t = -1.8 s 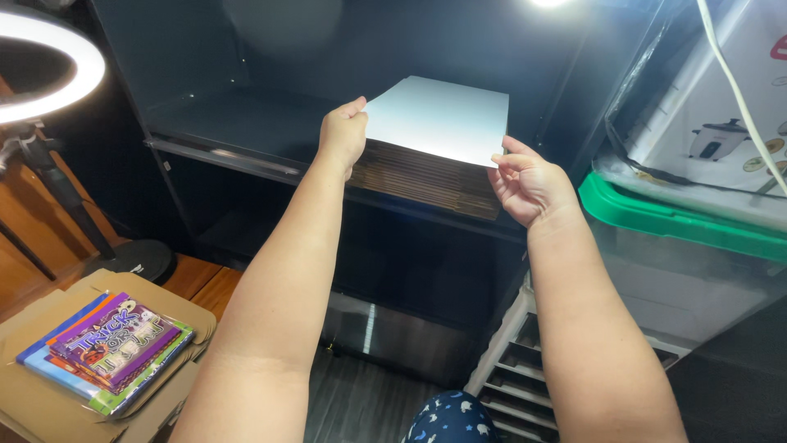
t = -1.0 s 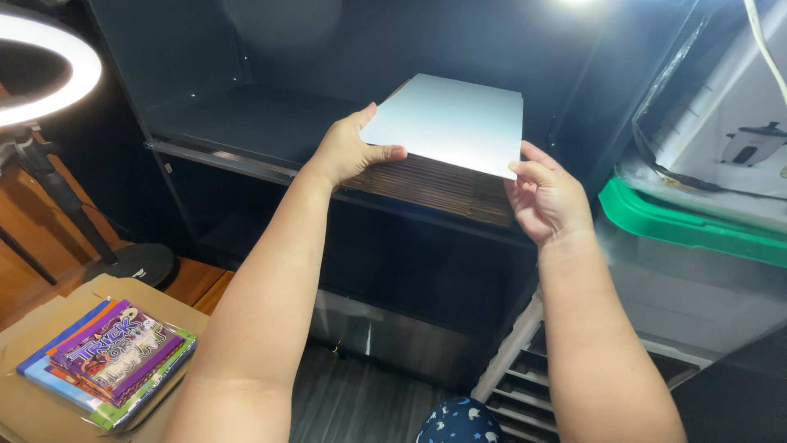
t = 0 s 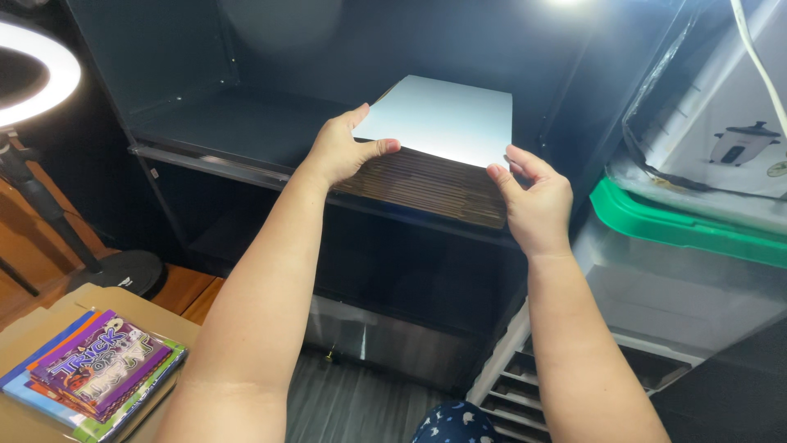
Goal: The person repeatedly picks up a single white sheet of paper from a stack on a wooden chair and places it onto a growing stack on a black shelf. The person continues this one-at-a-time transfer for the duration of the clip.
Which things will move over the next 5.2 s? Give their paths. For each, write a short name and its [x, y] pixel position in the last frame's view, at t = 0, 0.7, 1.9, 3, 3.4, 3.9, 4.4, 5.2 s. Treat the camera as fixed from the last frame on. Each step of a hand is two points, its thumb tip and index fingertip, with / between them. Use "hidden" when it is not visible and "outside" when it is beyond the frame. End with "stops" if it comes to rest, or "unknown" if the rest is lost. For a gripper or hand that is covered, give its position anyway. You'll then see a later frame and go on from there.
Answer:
white sheet of paper: [440, 117] [444, 113] [444, 113] [360, 135] hidden hidden hidden hidden
left hand: [402, 145]/[364, 109] [405, 141]/[368, 107] [382, 161]/[375, 121] outside outside outside outside outside
right hand: [489, 166]/[511, 147] [495, 161]/[505, 150] [507, 162]/[506, 150] [283, 307]/[275, 300] outside outside outside outside

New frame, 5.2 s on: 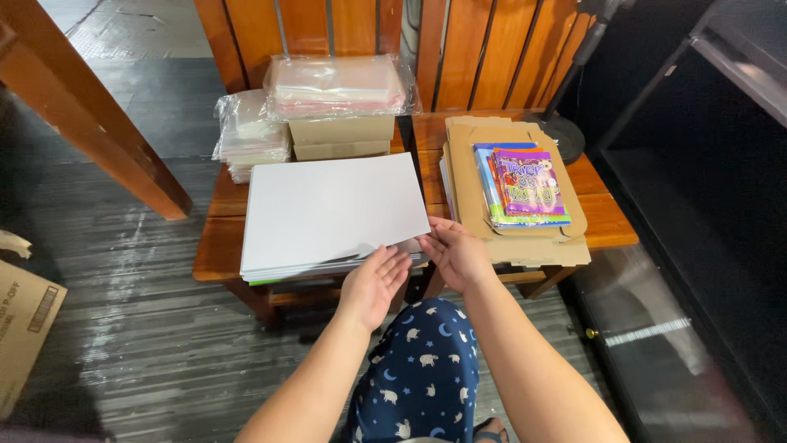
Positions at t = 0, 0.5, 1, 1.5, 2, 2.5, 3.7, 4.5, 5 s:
white sheet of paper: [334, 212] [337, 209] [345, 231] [354, 234] [364, 224] [365, 221] [370, 224] [582, 212] outside
left hand: [386, 246]/[398, 245] [388, 232]/[385, 240] [376, 279]/[371, 280] [345, 294]/[345, 291] [316, 259]/[303, 259] [306, 259]/[300, 248] [303, 264]/[301, 240] [478, 218]/[481, 184] outside
right hand: [438, 224]/[429, 220] [440, 224]/[426, 219] [458, 222]/[444, 220] [448, 243]/[446, 230] [441, 266]/[443, 255] [443, 245]/[437, 234] [434, 252]/[430, 231] [655, 291]/[662, 249] outside

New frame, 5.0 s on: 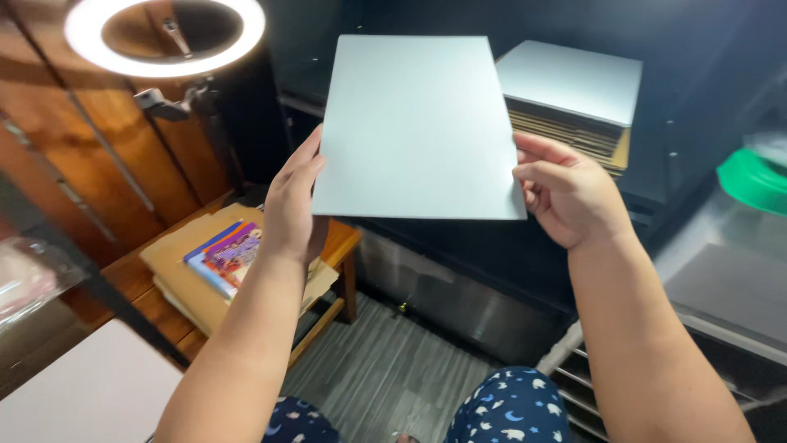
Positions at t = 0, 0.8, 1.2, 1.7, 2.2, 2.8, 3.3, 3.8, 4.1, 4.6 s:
white sheet of paper: [418, 121] [552, 83] [559, 85] [558, 84] [562, 82] [559, 81] [558, 77] stops
left hand: [331, 154]/[331, 120] [468, 73]/[478, 57] [476, 78]/[484, 63] [481, 78]/[487, 66] [503, 64]/[497, 65] [488, 105]/[477, 78] [489, 98]/[475, 77] [492, 92]/[476, 78] [489, 90]/[477, 79] [488, 95]/[485, 85]
right hand: [515, 173]/[516, 137] [622, 137]/[635, 114] [625, 126]/[640, 105] [627, 125]/[640, 107] [620, 127]/[638, 114] [597, 140]/[629, 121] [600, 133]/[630, 118] [605, 127]/[628, 116] [602, 123]/[619, 115] [614, 122]/[626, 113]

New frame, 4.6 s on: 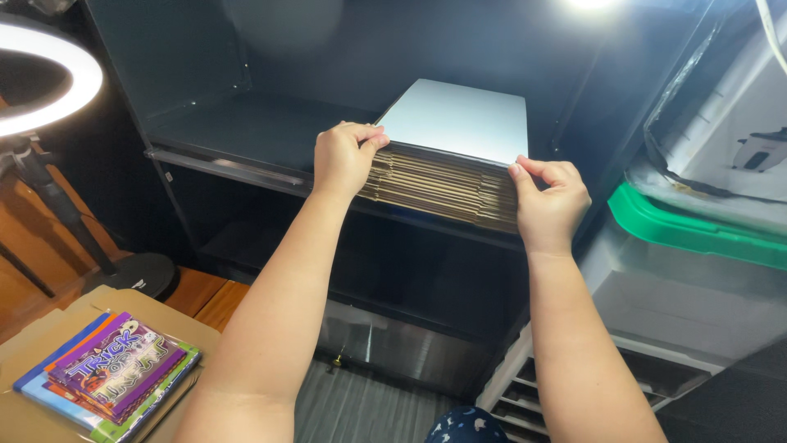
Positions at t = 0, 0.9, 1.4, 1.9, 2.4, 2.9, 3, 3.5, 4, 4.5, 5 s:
white sheet of paper: [457, 119] [434, 141] stops
left hand: [389, 139]/[385, 128] [372, 209]/[355, 168] outside outside outside outside outside outside outside outside outside
right hand: [513, 164]/[523, 156] [507, 195]/[510, 177] [265, 320]/[260, 314] outside outside outside outside outside outside outside outside

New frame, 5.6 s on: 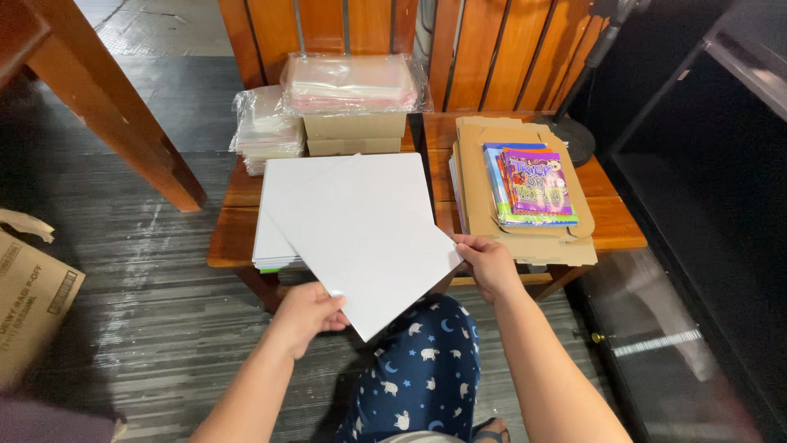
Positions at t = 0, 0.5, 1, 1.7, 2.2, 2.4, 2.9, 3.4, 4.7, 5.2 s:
white sheet of paper: [362, 239] [379, 207] [381, 205] [420, 213] [630, 206] outside outside outside outside outside
left hand: [344, 300]/[343, 298] [319, 230]/[318, 223] [320, 227]/[313, 216] [354, 235]/[347, 208] [525, 195]/[528, 168] [630, 176]/[633, 155] outside outside outside outside
right hand: [456, 245]/[455, 235] [450, 244]/[446, 235] [445, 236]/[445, 221] [488, 260]/[491, 231] [708, 307]/[730, 263] outside outside outside outside outside

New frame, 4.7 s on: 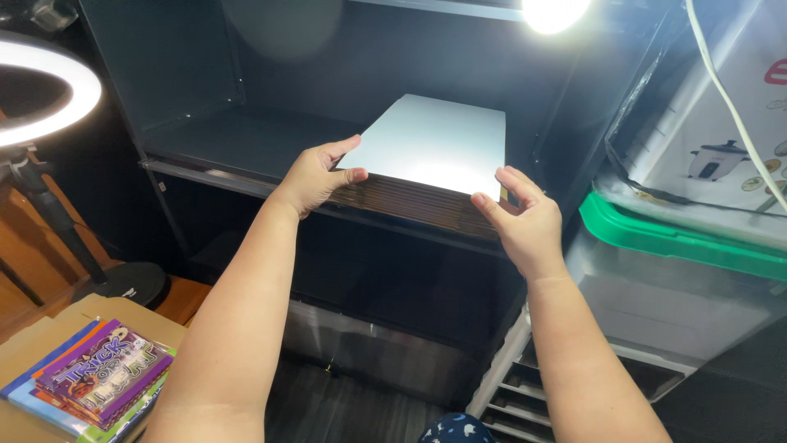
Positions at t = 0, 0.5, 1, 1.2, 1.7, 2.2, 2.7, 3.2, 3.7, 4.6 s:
left hand: [371, 174]/[356, 135] [382, 162]/[365, 132] [385, 153]/[369, 129] [387, 153]/[369, 129] [386, 153]/[369, 130] [361, 154]/[362, 143] [274, 313]/[275, 302] outside outside outside
right hand: [474, 196]/[501, 172] [479, 187]/[506, 164] [480, 175]/[499, 166] [481, 175]/[498, 167] [482, 172]/[498, 168] [492, 175]/[497, 167] [412, 244]/[413, 235] [209, 389]/[207, 381] outside outside

